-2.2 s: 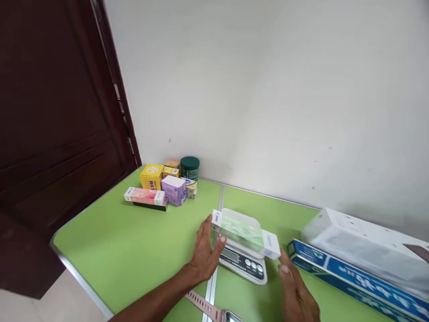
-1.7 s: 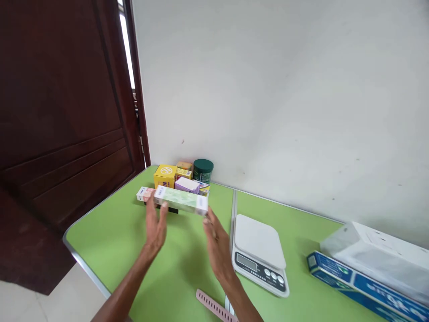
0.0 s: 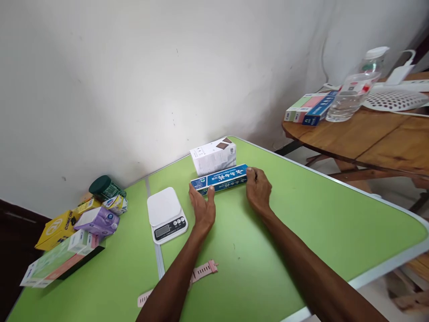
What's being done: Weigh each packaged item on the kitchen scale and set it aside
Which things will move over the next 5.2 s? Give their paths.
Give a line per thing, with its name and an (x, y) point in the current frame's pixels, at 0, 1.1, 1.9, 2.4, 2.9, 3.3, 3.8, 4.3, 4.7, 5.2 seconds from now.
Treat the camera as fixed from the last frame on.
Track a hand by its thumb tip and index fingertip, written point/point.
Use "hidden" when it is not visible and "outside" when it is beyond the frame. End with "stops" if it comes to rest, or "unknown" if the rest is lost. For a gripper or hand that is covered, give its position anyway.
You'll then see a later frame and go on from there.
blue toothpaste box: (220, 180) (159, 205) (158, 211) (47, 249) (47, 257) stops
white carton with brown pictures: (214, 157) (214, 157) (214, 157) (214, 157) (214, 157) (214, 157) (214, 157) (210, 163) (167, 187) (162, 198)
left hand: (210, 185)/(190, 182) (122, 225)/(126, 220) (134, 232)/(126, 221) outside (13, 284)/(1, 291) (50, 266)/(16, 271) (199, 184)/(184, 176) (207, 170)/(188, 159) (156, 205)/(140, 191) (128, 226)/(127, 213)
right hand: (251, 167)/(245, 169) (188, 193)/(191, 191) (173, 209)/(182, 195) (67, 243)/(84, 220) (56, 257)/(75, 230) (115, 242)/(116, 222) (243, 160)/(245, 155) (228, 163)/(223, 164) (182, 193)/(180, 182) (188, 192)/(188, 186)

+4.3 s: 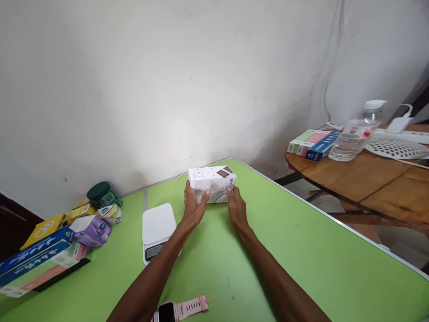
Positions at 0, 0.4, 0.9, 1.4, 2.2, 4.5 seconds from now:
white carton with brown pictures: (212, 183) (166, 202) (159, 213) (159, 213) (144, 220) (23, 300)
left hand: (208, 191)/(190, 177) (153, 221)/(139, 203) (120, 239)/(122, 224) (115, 239)/(124, 230) (132, 247)/(116, 230) outside
right hand: (229, 187)/(224, 187) (181, 212)/(179, 200) (187, 211)/(187, 205) (185, 213)/(188, 210) (157, 231)/(159, 212) (29, 303)/(46, 319)

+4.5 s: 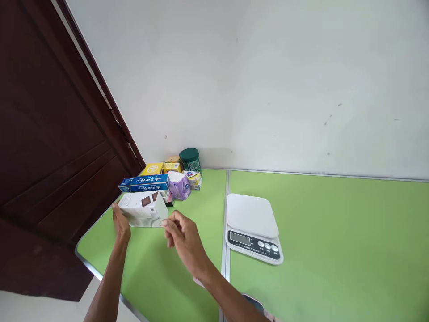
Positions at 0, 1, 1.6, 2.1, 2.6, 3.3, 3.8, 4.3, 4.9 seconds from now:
white carton with brown pictures: (143, 208) (212, 196) (247, 199) (247, 199) (247, 199) (257, 192) (353, 179) (335, 165) (335, 171)
left hand: (111, 204)/(121, 201) (187, 192)/(191, 187) (196, 195)/(203, 188) (199, 202)/(208, 203) (199, 203)/(208, 202) (240, 202)/(228, 178) (338, 191)/(315, 170) (328, 179)/(306, 162) (243, 210)/(234, 194)
right hand: (160, 220)/(163, 235) (251, 208)/(241, 214) (319, 238)/(292, 229) unknown

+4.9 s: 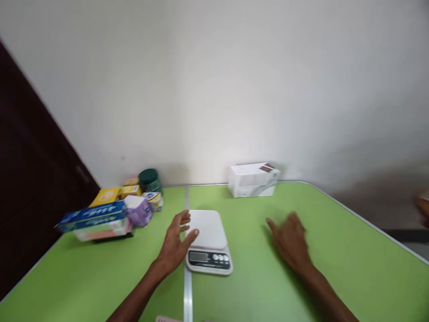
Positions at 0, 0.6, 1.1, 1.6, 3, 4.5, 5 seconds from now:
blue toothpaste box: (92, 216) (92, 216) (102, 217) (159, 212) (207, 227) (262, 197) (267, 202)
left hand: (195, 228)/(189, 212) (55, 243)/(40, 240) (67, 231)/(70, 225) (123, 251)/(107, 226) (173, 244)/(163, 223) (255, 196)/(236, 190) (201, 230)/(186, 209)

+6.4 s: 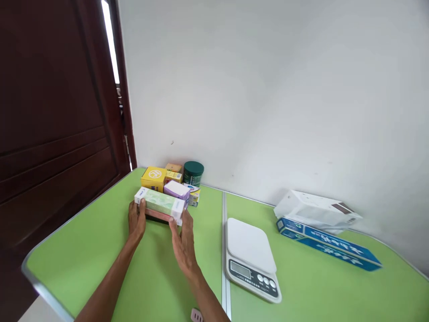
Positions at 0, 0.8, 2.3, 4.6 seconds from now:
light green toothpaste box: (160, 203) (153, 202) (333, 234) (333, 234)
left hand: (143, 200)/(144, 199) (137, 197)/(130, 192) (223, 229)/(213, 215) (160, 212)/(144, 199)

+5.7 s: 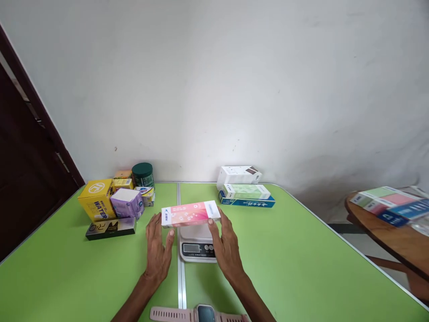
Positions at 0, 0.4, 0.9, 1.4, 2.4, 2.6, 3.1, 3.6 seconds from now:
pink toothpaste box: (190, 214) (199, 220) (199, 220) (206, 214) (246, 185) stops
left hand: (169, 229)/(164, 214) (170, 225)/(167, 217) (172, 226)/(166, 215) (190, 228)/(181, 209) (256, 209)/(253, 205) (223, 205)/(243, 213) (93, 223)/(85, 220) unknown
right hand: (210, 220)/(215, 205) (232, 224)/(222, 219) (234, 225)/(224, 219) (235, 222)/(230, 210) (278, 199)/(275, 189) (239, 205)/(234, 193) (138, 221)/(141, 214) (126, 233)/(135, 221)

